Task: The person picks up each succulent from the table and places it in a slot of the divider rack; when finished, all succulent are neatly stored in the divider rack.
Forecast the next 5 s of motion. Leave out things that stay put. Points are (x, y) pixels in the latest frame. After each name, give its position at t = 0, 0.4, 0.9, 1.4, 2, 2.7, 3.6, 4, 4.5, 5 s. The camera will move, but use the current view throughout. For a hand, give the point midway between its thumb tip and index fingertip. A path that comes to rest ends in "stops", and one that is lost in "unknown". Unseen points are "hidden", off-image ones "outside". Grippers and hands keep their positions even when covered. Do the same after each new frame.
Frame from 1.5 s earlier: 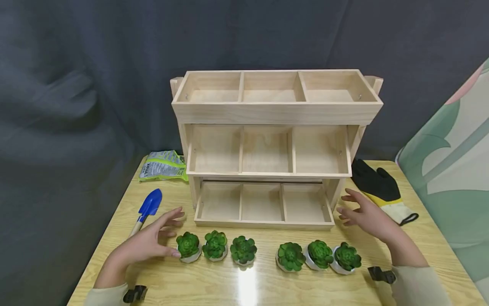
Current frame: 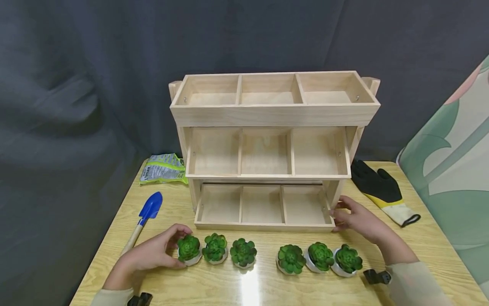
small green succulent in white pot: (190, 250) (191, 249) (191, 249) (192, 248) (186, 236) (197, 212) (221, 203) stops
left hand: (194, 248) (196, 250) (196, 250) (196, 248) (190, 236) (201, 211) (223, 203) (226, 205) stops

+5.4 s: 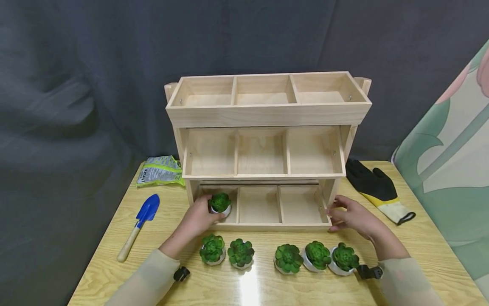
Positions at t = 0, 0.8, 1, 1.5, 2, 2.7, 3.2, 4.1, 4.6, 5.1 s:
small green succulent in white pot: (213, 250) (213, 250) (213, 250) (213, 250) (213, 250) (213, 250) (212, 250) (210, 248) (208, 239) (214, 228)
left hand: (226, 208) (219, 203) (214, 208) (211, 232) (213, 243) (218, 249) (218, 251) (215, 250) (213, 239) (218, 228)

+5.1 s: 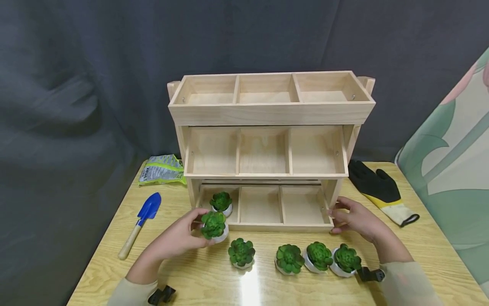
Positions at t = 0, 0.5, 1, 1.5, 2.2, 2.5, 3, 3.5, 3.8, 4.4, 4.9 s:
small green succulent in white pot: (215, 227) (224, 218) (243, 209) (255, 204) (263, 204) stops
left hand: (219, 227) (227, 219) (247, 209) (260, 205) (268, 203) (267, 202) (269, 204) (267, 201) (266, 199) (263, 198) (247, 217)

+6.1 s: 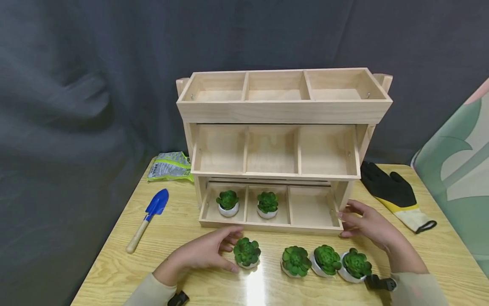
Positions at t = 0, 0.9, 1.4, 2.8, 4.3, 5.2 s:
dark green succulent in white pot: (247, 253) (247, 253) (247, 253) (249, 237) (301, 207) (317, 205)
left hand: (247, 248) (248, 253) (251, 254) (254, 239) (303, 207) (319, 203)

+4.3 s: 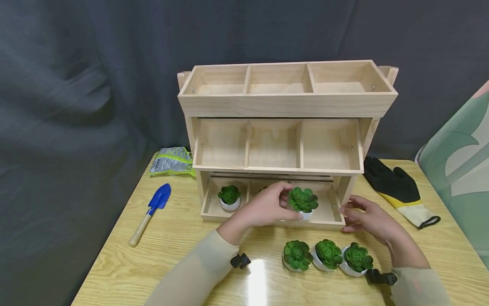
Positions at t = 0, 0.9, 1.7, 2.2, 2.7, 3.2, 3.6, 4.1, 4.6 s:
dark green succulent in white pot: (303, 202) (319, 200) (322, 204) (323, 204) (321, 205) stops
left hand: (305, 202) (321, 199) (323, 207) (323, 212) (321, 215) (325, 201) (315, 199) (276, 196) (236, 197)

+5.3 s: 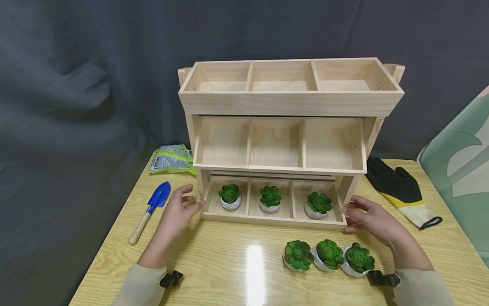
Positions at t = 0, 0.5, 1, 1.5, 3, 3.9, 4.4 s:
right hand: (347, 203) (347, 203) (347, 203) (347, 204) (368, 233) (361, 253) (360, 257)

